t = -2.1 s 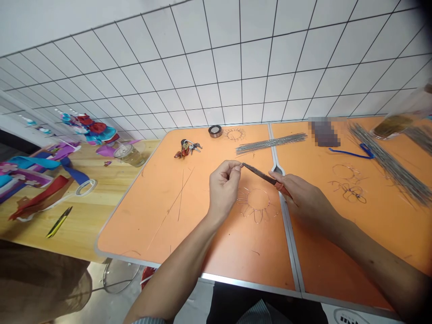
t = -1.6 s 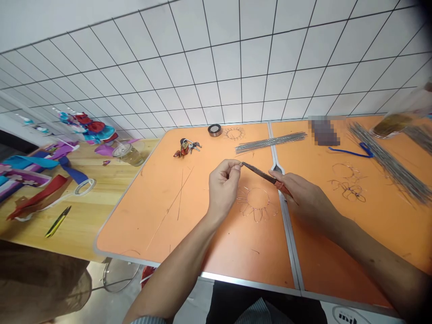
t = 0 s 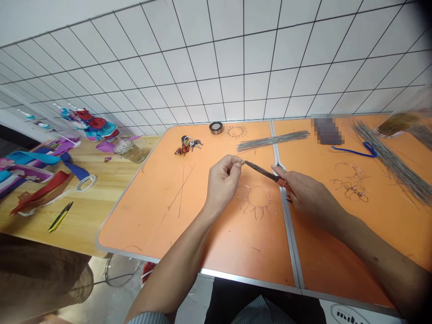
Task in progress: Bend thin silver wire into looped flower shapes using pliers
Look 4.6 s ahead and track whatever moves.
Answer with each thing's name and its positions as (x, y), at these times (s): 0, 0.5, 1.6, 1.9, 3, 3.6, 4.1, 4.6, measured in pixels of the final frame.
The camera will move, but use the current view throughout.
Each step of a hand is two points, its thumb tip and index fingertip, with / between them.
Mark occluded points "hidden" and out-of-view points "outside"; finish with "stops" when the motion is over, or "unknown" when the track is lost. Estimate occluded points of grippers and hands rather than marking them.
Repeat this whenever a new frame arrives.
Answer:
red-handled long-nose pliers: (276, 178) (299, 167) (293, 165) stops
looped silver wire flower: (258, 200) (258, 200) (258, 200) (258, 200) (262, 188) (261, 194) (269, 204) (265, 202)
short thin silver wire piece: (244, 162) (244, 164) (273, 195) (285, 187) (294, 178) (279, 178) (280, 186) (278, 181)
left hand: (241, 163)/(243, 167) (241, 164)/(244, 166) (271, 190)/(265, 199) (238, 181)/(239, 180) (273, 172)/(266, 166) (272, 174)/(264, 177) (283, 191)/(280, 196) (276, 178)/(268, 185)
right hand: (286, 184)/(271, 171) (306, 174)/(300, 163) (273, 190)/(276, 189) (277, 181)/(288, 183) (294, 177)/(296, 178) (280, 176)/(283, 177) (280, 187)/(286, 183) (289, 178)/(286, 174)

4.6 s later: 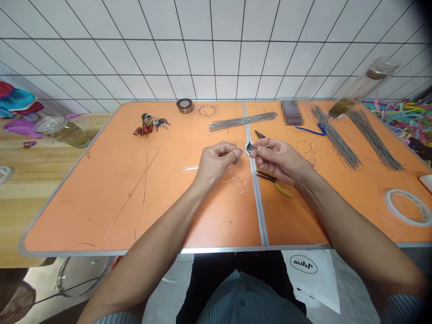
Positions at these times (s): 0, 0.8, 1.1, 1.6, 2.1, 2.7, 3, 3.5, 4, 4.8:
looped silver wire flower: (236, 176) (239, 170) (242, 174) (243, 176) (243, 176) (239, 175) (240, 176) (241, 178) (242, 181) (251, 190)
short thin silver wire piece: (248, 153) (259, 146) (256, 150) (253, 152) (254, 152) (258, 149) (256, 150) (253, 153) (254, 153) (254, 157)
left hand: (245, 150)/(239, 159) (246, 150)/(242, 150) (249, 156)/(248, 153) (249, 156)/(248, 154) (249, 155)/(247, 152) (244, 153)/(243, 152) (247, 155)/(244, 154) (247, 155)/(247, 153) (248, 158)/(250, 157) (260, 163)/(256, 171)
right hand: (257, 147)/(255, 147) (261, 141)/(269, 142) (262, 148)/(262, 150) (262, 151)/(258, 157) (263, 151)/(257, 158) (266, 147)/(268, 151) (263, 150)/(263, 154) (260, 154)/(255, 158) (260, 151)/(258, 156) (254, 153)/(255, 154)

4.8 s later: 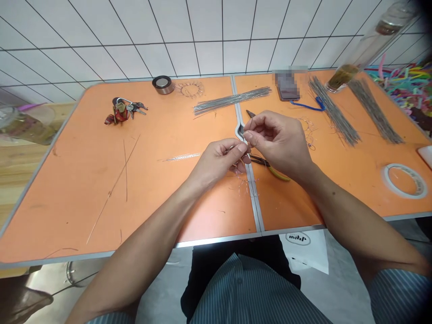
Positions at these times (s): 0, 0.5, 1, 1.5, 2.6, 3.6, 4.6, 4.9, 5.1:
red-handled long-nose pliers: (251, 114) (251, 114) (251, 114) (251, 114) (267, 124) (237, 141) stops
looped silver wire flower: (244, 178) (242, 181) (244, 183) (239, 183) (220, 157) (209, 143) stops
short thin silver wire piece: (245, 140) (243, 141) (244, 141) (242, 142) (209, 122) (185, 114) stops
left hand: (252, 146)/(248, 156) (252, 147)/(249, 151) (256, 145)/(250, 151) (253, 146)/(242, 161) (211, 126)/(214, 132) (186, 112)/(186, 118) (187, 114)/(189, 120) stops
right hand: (245, 135)/(246, 136) (245, 138)/(245, 138) (242, 137)/(247, 137) (240, 141)/(244, 143) (274, 130)/(276, 128) (246, 148)/(235, 139) (245, 150)/(236, 138) (243, 149)/(235, 141) (242, 150)/(235, 145)

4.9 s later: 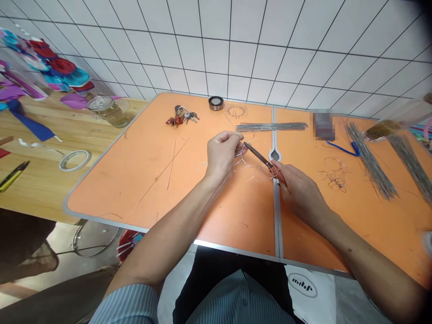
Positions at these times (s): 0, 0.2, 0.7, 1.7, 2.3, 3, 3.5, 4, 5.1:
red-handled long-nose pliers: (271, 167) (271, 166) (270, 166) (271, 167) (272, 169) (273, 170) (273, 167) (298, 132) (302, 148)
looped silver wire flower: (252, 163) (253, 163) (253, 163) (254, 164) (254, 165) (254, 163) (251, 161) (267, 191) (275, 194)
short thin silver wire piece: (241, 136) (241, 136) (242, 136) (243, 135) (243, 136) (243, 136) (239, 128) (277, 158) (279, 164)
left hand: (241, 135)/(241, 139) (242, 135)/(242, 140) (243, 136)/(242, 140) (246, 134)/(244, 140) (246, 133)/(245, 139) (246, 133)/(246, 140) (243, 126)/(242, 134) (280, 166)/(274, 174) (279, 175)/(282, 174)
right hand: (276, 174)/(269, 164) (276, 174)/(268, 168) (275, 174)/(270, 179) (274, 174)/(282, 185) (275, 175)/(281, 186) (277, 177)/(276, 185) (280, 177)/(273, 178) (278, 154)/(285, 145) (284, 159)/(282, 143)

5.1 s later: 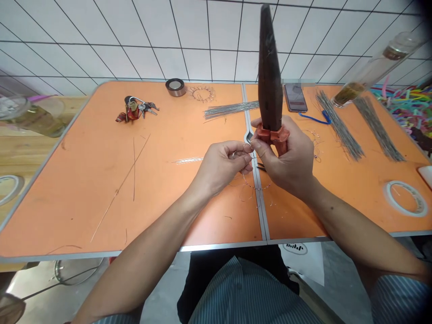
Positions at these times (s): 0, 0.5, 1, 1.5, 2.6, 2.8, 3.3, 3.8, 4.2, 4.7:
red-handled long-nose pliers: (271, 124) (264, 121) (280, 121) (259, 148) (249, 148) (249, 147) (250, 152) stops
looped silver wire flower: (251, 180) (251, 170) (242, 164) (230, 153) (228, 156) stops
short thin silver wire piece: (251, 147) (251, 148) (237, 135) (215, 118) (209, 123) (210, 122) (210, 122) (211, 121) (210, 120) (206, 119)
left hand: (253, 158)/(256, 157) (258, 155)/(254, 163) (244, 130)/(236, 140) (222, 112)/(215, 126) (215, 116)/(211, 128) (215, 118)/(212, 129) (214, 118)/(213, 129) (216, 117)/(212, 129) (213, 118)/(213, 128) (208, 116)/(206, 125)
right hand: (255, 140)/(250, 122) (253, 140)/(245, 124) (269, 134)/(266, 132) (260, 159)/(262, 166) (260, 154)/(254, 143) (261, 153)/(256, 142) (256, 156)/(256, 155) (256, 158)/(260, 168) (257, 158)/(258, 165) (258, 157)/(256, 158)

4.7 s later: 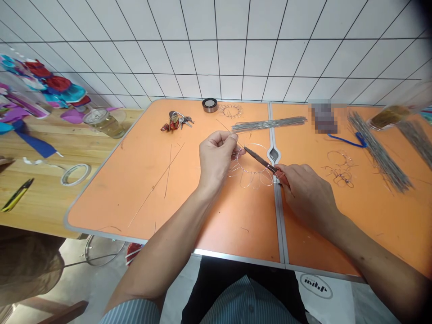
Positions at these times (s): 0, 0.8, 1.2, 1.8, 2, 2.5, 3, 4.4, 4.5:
right hand: (281, 174)/(278, 175) (278, 175)/(277, 179) (277, 175)/(285, 190) (275, 175)/(287, 189) (274, 176)/(288, 189) (273, 177)/(284, 188) (271, 177)/(286, 189) (267, 179)/(289, 188) (268, 180)/(290, 188)

